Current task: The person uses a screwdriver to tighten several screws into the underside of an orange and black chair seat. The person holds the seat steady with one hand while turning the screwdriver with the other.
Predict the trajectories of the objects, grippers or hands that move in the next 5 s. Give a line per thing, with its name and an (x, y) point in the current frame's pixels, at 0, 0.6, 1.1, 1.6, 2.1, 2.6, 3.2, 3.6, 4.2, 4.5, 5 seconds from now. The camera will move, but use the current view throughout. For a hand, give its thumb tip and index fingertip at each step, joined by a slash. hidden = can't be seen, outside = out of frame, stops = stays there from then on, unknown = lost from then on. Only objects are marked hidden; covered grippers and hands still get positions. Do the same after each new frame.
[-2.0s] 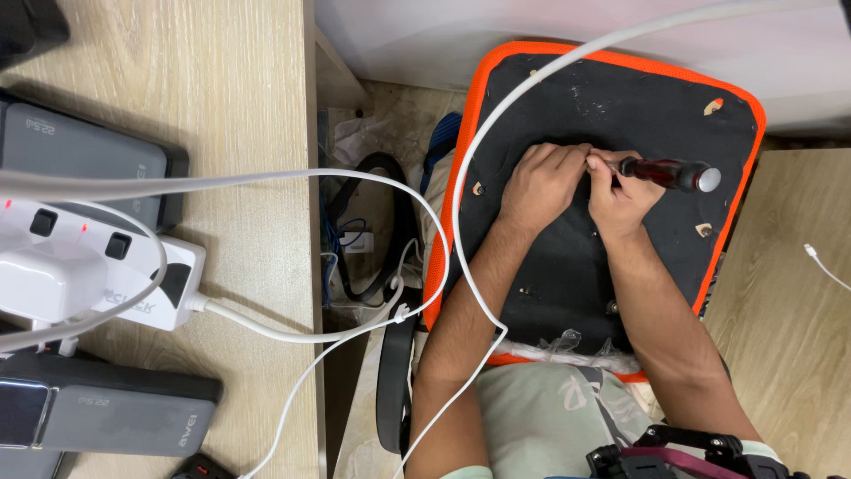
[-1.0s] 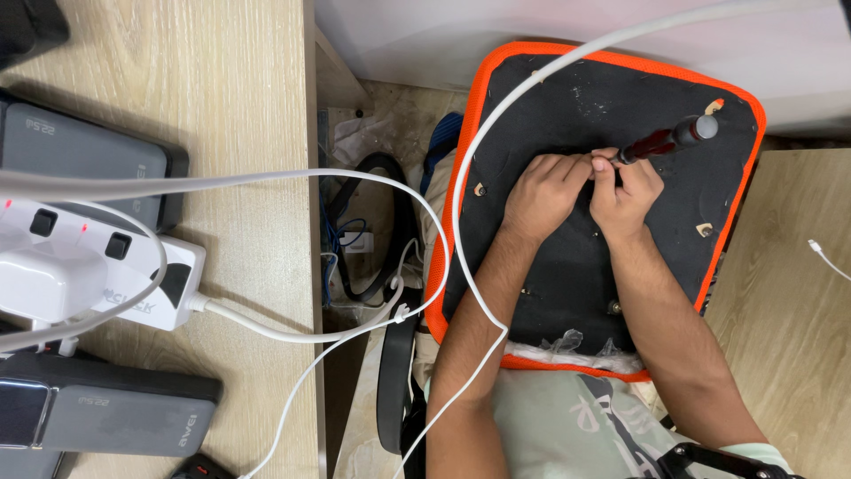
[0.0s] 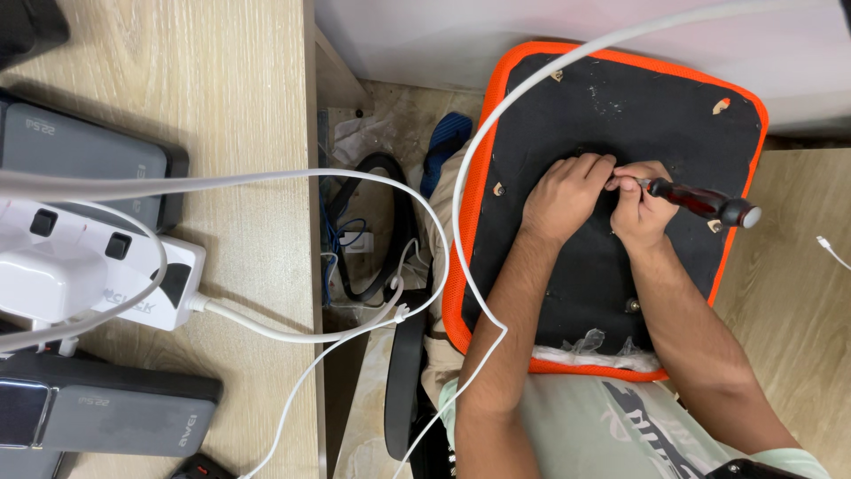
red and black screwdriver: (685, 197) (674, 219) (681, 206) (701, 190) (707, 180) (704, 175) (719, 170) (713, 171) (694, 167) (701, 170) (747, 123)
orange and black chair seat: (605, 210) (601, 203) (598, 200) (605, 197) stops
left hand: (603, 177)/(607, 158) (592, 171)/(600, 152) (598, 185)/(597, 170) (616, 175)/(617, 161) (618, 171)/(620, 156) (617, 170)/(621, 161) (629, 156)/(632, 143) (624, 159)/(628, 148) stops
right hand: (623, 175)/(616, 172) (621, 184)/(616, 173) (622, 183)/(615, 181) (645, 172)/(635, 173) (651, 165)/(637, 168) (646, 162)/(636, 164) (661, 152)/(651, 152) (653, 151)/(646, 152) (641, 149)/(642, 149) (648, 149)/(642, 148) (713, 163)/(694, 167)

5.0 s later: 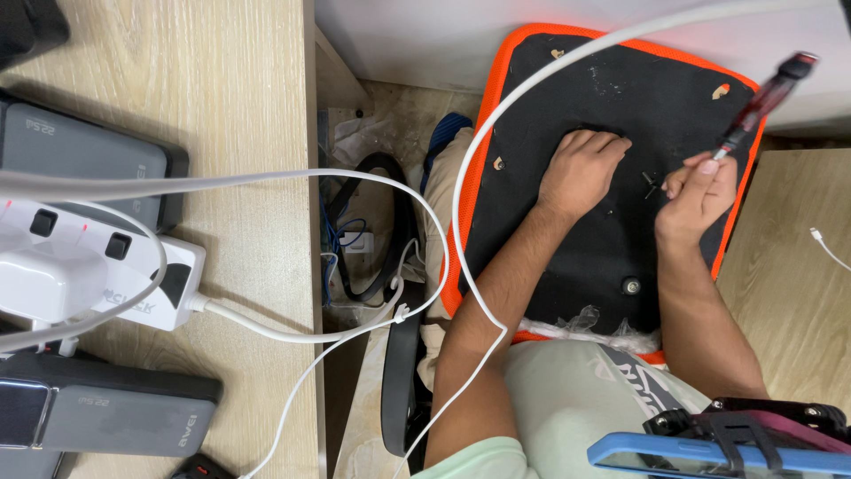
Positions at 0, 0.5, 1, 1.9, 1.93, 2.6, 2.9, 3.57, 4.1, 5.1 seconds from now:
red and black screwdriver: (745, 122) (652, 133) (712, 144) (616, 140) (616, 140) (677, 136) (624, 138) (620, 137) (661, 136) (671, 132)
left hand: (620, 155)/(627, 140) (611, 143)/(610, 132) (607, 141)/(587, 92) (604, 142)/(574, 90) (604, 141)/(575, 91) (607, 140)/(584, 92) (604, 143)/(589, 99) (603, 142)/(593, 107) (602, 142)/(596, 112) (609, 140)/(600, 111)
right hand: (710, 162)/(692, 166) (654, 173)/(649, 170) (691, 191)/(684, 186) (625, 175)/(624, 180) (627, 176)/(624, 181) (665, 178)/(653, 183) (635, 175)/(625, 179) (642, 177)/(635, 180) (659, 176)/(647, 178) (670, 177)/(658, 175)

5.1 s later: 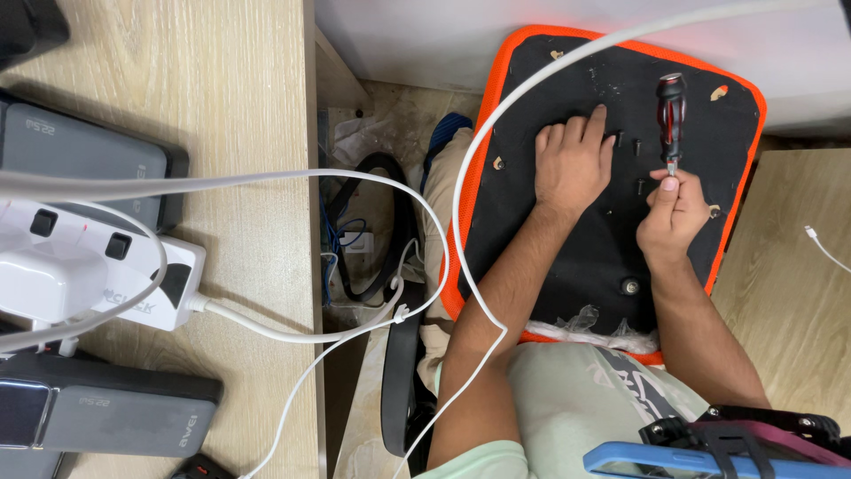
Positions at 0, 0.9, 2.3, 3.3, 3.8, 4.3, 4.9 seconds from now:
red and black screwdriver: (670, 133) (660, 136) (656, 112) (653, 87) (620, 101) (662, 105) (620, 109)
left hand: (608, 141)/(599, 112) (579, 133)/(583, 122) (586, 136)/(585, 123) (587, 135)/(587, 121) (581, 133)/(584, 122) (587, 132)/(584, 120) (581, 130)/(580, 127)
right hand: (669, 178)/(657, 176) (667, 176)/(650, 177) (606, 118)/(604, 120) (599, 117)/(604, 102) (594, 120)/(597, 115) (609, 121)/(609, 107) (591, 117)/(589, 117)

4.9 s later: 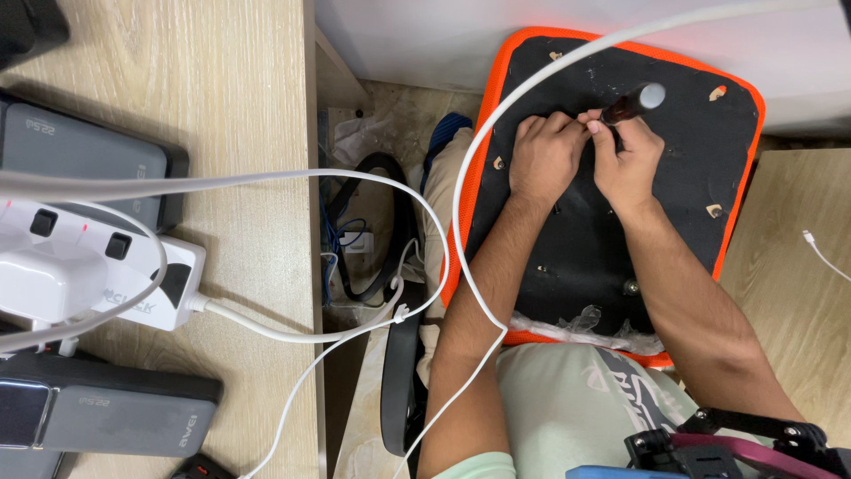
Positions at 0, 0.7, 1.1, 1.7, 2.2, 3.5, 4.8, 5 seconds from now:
red and black screwdriver: (621, 109) (641, 105) (634, 89) (650, 101) (656, 109) (638, 128) (618, 113) (620, 120)

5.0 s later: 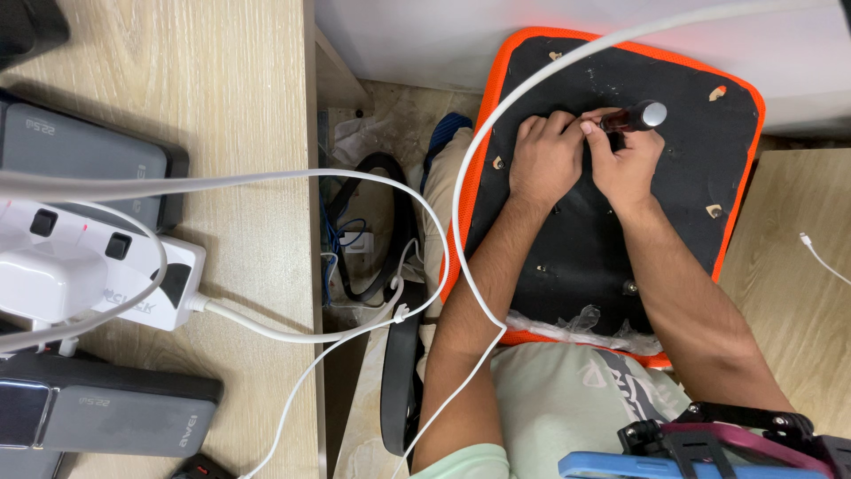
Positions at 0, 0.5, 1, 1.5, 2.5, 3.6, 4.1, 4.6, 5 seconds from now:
red and black screwdriver: (621, 121) (624, 125) (623, 140) (630, 151) (651, 120) (637, 117) (629, 118) (641, 115) (646, 108)

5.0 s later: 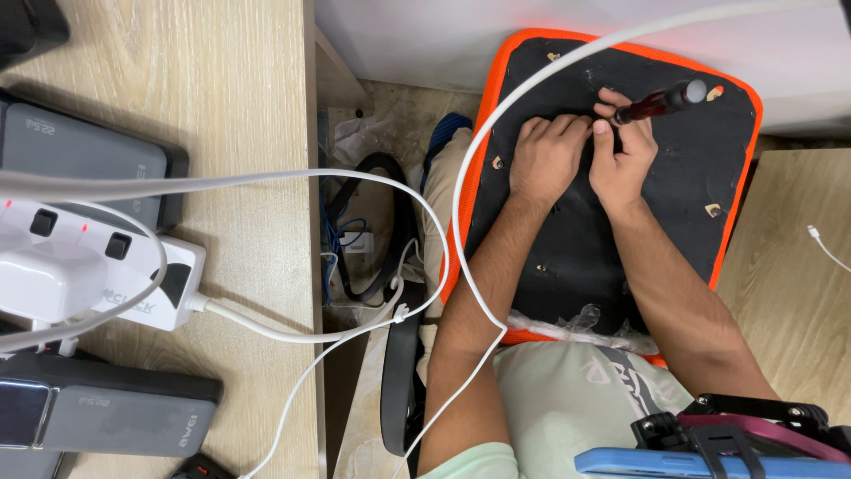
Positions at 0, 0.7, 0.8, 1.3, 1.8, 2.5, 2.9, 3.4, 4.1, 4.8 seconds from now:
red and black screwdriver: (646, 106) (633, 126) (633, 119) (632, 126) (617, 133) (647, 152) (648, 153) (653, 154) (712, 183) (734, 160)
left hand: (584, 131)/(585, 122) (580, 135)/(582, 128) (580, 134)/(582, 128) (578, 135)/(582, 125) (574, 136)/(579, 123) (580, 136)/(581, 123) (580, 136)/(581, 122) (582, 139)/(580, 123) (579, 143)/(582, 127) (594, 152)/(583, 140)
right hand: (597, 118)/(597, 112) (588, 124)/(592, 121) (589, 122)/(591, 117) (588, 124)/(595, 121) (582, 130)/(589, 125) (598, 131)/(597, 124) (595, 134)/(601, 132) (605, 133)/(605, 137) (672, 151)/(698, 132) (703, 153)/(700, 136)

